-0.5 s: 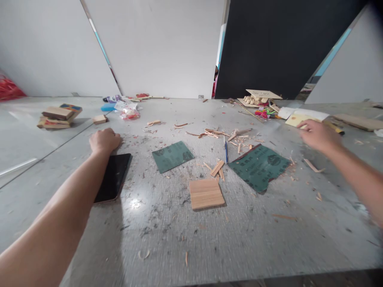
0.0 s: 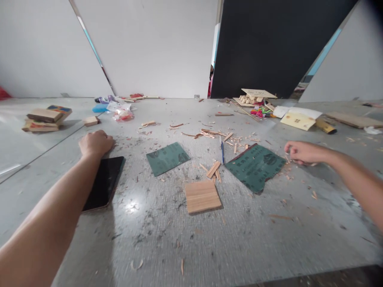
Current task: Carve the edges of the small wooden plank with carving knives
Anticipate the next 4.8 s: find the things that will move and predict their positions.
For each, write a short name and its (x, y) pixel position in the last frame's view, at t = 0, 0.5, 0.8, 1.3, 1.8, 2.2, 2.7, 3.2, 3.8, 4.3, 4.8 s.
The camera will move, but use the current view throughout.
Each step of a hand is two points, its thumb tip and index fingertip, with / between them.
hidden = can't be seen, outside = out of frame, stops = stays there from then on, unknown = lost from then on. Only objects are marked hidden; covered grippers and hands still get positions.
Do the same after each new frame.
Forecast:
small flat wood strip: (305, 164) (303, 165) (273, 157) (213, 174) (213, 178) (211, 179) (215, 182) (217, 183) (221, 188) (219, 184) (204, 170)
left hand: (112, 140)/(105, 136) (115, 138)/(109, 135) (135, 130)/(130, 126) (209, 177)/(208, 183) (205, 178)/(203, 183) (211, 182)/(201, 191) (213, 183)/(208, 192) (219, 180)/(216, 187) (221, 191)/(213, 200) (219, 187)/(211, 196) (207, 172)/(198, 182)
right hand: (284, 156)/(285, 156) (295, 155)/(297, 156) (271, 155)/(279, 164) (220, 174)/(217, 179) (221, 177)/(220, 183) (225, 168)/(221, 172) (223, 173)/(227, 180) (220, 186)/(224, 193) (224, 187)/(230, 196) (221, 182)/(226, 191) (221, 181)/(213, 178)

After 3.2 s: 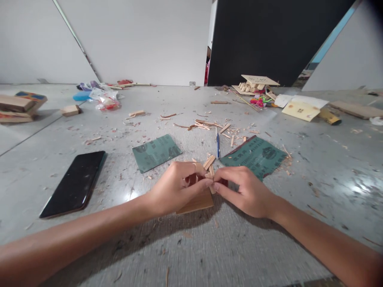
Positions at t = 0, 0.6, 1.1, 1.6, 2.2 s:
small flat wood strip: (209, 182) (213, 187) (211, 183) (195, 167) (155, 150)
left hand: (211, 180)/(208, 187) (213, 191)/(203, 202) (211, 187)/(202, 198) (198, 170)/(186, 181) (162, 145)/(151, 152)
right hand: (213, 185)/(217, 193) (216, 187)/(223, 198) (213, 182)/(219, 191) (214, 180)/(205, 176) (215, 183)/(210, 189)

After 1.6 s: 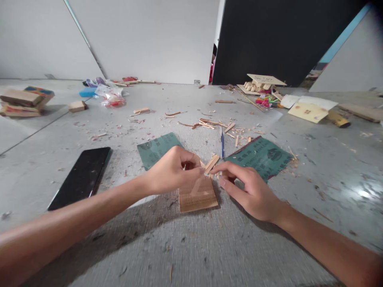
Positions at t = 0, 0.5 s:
small flat wood strip: (200, 166) (161, 147)
left hand: (204, 169)/(192, 180) (167, 143)/(157, 149)
right hand: (220, 180)/(211, 176) (220, 183)/(215, 188)

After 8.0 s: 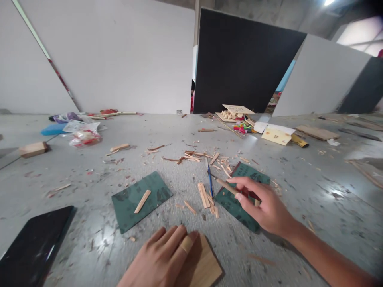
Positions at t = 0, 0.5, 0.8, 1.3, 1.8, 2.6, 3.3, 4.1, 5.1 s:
small wooden plank: (202, 263) (203, 263) (202, 264) (201, 266) (198, 268) (200, 266) (202, 263) (203, 262) (189, 241)
long wooden-handled carving knife: hidden hidden hidden (257, 198) (262, 194) (258, 211) (231, 219) stops
short wooden-handled carving knife: (227, 187) (229, 191) (230, 187) (163, 175) stops
left hand: outside/(198, 240) outside/(198, 240) outside/(199, 239) outside/(199, 242) outside/(200, 246) outside/(201, 238) outside/(199, 262) outside/(197, 264) (181, 253)/(190, 232)
right hand: (239, 194)/(228, 183) (239, 195)/(229, 188) (237, 188)/(230, 183) (253, 191)/(256, 188) (252, 188)/(248, 191) (252, 210)/(234, 204) (205, 215)/(202, 231) (202, 216)/(204, 237) (213, 199)/(205, 212)

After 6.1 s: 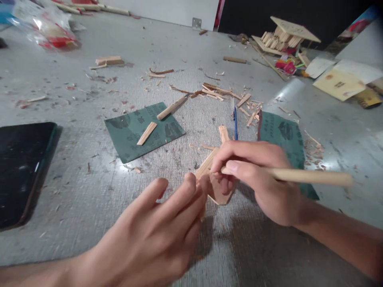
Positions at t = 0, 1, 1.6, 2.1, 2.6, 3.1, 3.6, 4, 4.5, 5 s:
long wooden-handled carving knife: (281, 175) (243, 144) (243, 145) (246, 149) (245, 149) (245, 149) (247, 149) (248, 149) stops
left hand: (202, 221)/(203, 204) (185, 210)/(203, 184) (188, 207)/(201, 184) (190, 207)/(199, 183) (186, 207)/(199, 183) (186, 205)/(198, 182) (186, 211)/(200, 186) (190, 212)/(201, 184) (191, 215)/(202, 185) (194, 223)/(201, 189)
right hand: (224, 159)/(215, 176) (201, 150)/(211, 171) (200, 151)/(214, 172) (201, 152)/(208, 173) (202, 152)/(205, 173) (203, 153)/(214, 172) (202, 155)/(207, 176) (203, 155)/(211, 175) (204, 156)/(211, 175) (203, 157)/(210, 178)

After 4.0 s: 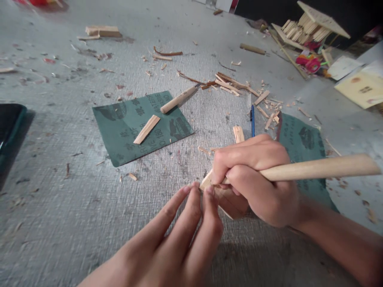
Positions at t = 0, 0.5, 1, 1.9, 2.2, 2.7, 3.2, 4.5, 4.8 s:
long wooden-handled carving knife: (296, 171) (297, 171) (296, 174) (293, 192) (297, 196) (298, 199) (305, 202) (303, 205) (298, 202)
left hand: (201, 244)/(217, 204) (202, 247)/(217, 207) (204, 255)/(215, 210) (217, 264)/(212, 218) (218, 273)/(209, 219) (212, 266)/(211, 217) (211, 264)/(205, 228) (211, 261)/(210, 219) (210, 262)/(218, 215)
right hand: (222, 167)/(232, 196) (223, 168)/(233, 197) (223, 171)/(232, 201) (227, 172)/(228, 204) (229, 174)/(232, 205) (230, 178)/(253, 208) (232, 181)/(257, 209) (235, 183)/(245, 214) (234, 182)/(242, 215)

